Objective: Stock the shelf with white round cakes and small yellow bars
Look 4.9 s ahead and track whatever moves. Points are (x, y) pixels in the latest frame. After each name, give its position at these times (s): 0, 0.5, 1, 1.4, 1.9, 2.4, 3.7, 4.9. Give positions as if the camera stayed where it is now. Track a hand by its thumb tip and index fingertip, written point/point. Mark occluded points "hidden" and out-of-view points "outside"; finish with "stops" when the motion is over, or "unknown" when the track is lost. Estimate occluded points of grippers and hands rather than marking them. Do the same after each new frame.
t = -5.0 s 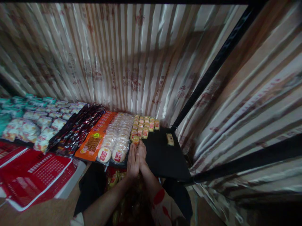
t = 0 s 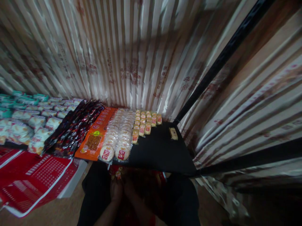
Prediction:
small yellow wrapped bar: (118, 175) (123, 178) (134, 178) (142, 171) (145, 157) (146, 150) (143, 133) (142, 133)
left hand: (119, 181)/(121, 178) (121, 184)/(121, 178) (130, 186)/(131, 178) (138, 181)/(139, 171) (142, 165)/(142, 157) (144, 156)/(143, 149) (144, 143)/(143, 138) (142, 143)/(141, 137)

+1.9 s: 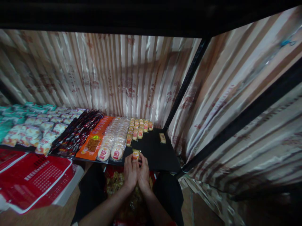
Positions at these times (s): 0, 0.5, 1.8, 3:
small yellow wrapped bar: (136, 155) (137, 150) (135, 137) (135, 137)
left hand: (133, 161)/(134, 155) (135, 154)/(135, 149) (136, 144)/(136, 141) (135, 145)/(134, 141)
right hand: (138, 161)/(138, 154) (138, 155)/(139, 148) (137, 140)/(138, 136) (136, 141)/(136, 140)

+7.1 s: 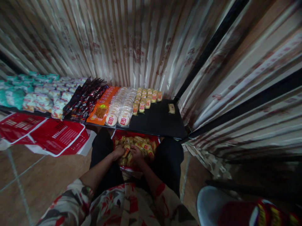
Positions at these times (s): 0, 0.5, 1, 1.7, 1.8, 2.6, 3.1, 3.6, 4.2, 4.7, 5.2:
small yellow wrapped bar: hidden (136, 144) (139, 147) (149, 129) (150, 127) (152, 114) (150, 108) (150, 107) stops
left hand: (126, 149)/(128, 148) (134, 144)/(136, 143) (141, 143)/(140, 144) (147, 130)/(147, 127) (147, 127)/(147, 125) (147, 117)/(150, 114) (150, 114)/(151, 110) (150, 113)/(151, 110) (150, 112)/(152, 110) (149, 116)/(151, 115) (144, 132)/(147, 130)
right hand: (131, 150)/(129, 145) (137, 148)/(137, 139) (139, 150)/(136, 141) (149, 130)/(148, 127) (149, 128)/(149, 125) (153, 115)/(153, 113) (152, 109)/(152, 108) (151, 110)/(151, 107) (151, 111)/(151, 107) (151, 117)/(149, 112) (146, 132)/(142, 126)

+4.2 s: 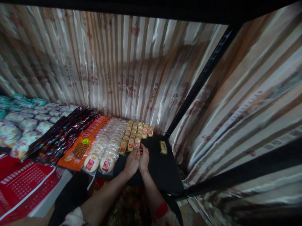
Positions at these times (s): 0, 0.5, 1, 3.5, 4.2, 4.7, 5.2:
small yellow wrapped bar: hidden hidden hidden (119, 204) (124, 201) (127, 188) (133, 174)
left hand: (138, 153)/(140, 149) (136, 159)/(139, 156) (129, 185)/(133, 180) (118, 191)/(120, 194) (124, 189)/(125, 184) (127, 180)/(128, 175) (128, 171)/(130, 168)
right hand: (140, 150)/(140, 144) (139, 159)/(137, 151) (132, 183)/(128, 173) (120, 204)/(119, 199) (126, 200)/(122, 200) (126, 192)/(125, 186) (134, 176)/(133, 170)

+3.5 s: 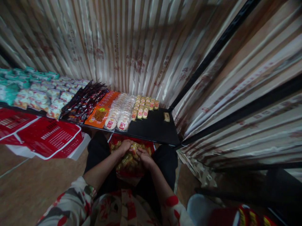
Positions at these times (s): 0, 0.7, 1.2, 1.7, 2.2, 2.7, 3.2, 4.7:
small yellow wrapped bar: (134, 149) (138, 146) (140, 140) (143, 132) (145, 125) (146, 120) stops
left hand: (133, 142)/(135, 144) (138, 140)/(138, 138) (140, 135)/(140, 132) (140, 129)/(142, 128) (142, 127)/(144, 125) (143, 125)/(146, 122) (143, 123)/(146, 119) (144, 125)/(148, 122)
right hand: (135, 149)/(133, 148) (141, 143)/(137, 146) (140, 141)/(138, 139) (145, 133)/(144, 130) (147, 126)/(146, 124) (148, 122)/(148, 120) (148, 119)/(148, 117) (147, 121)/(149, 117)

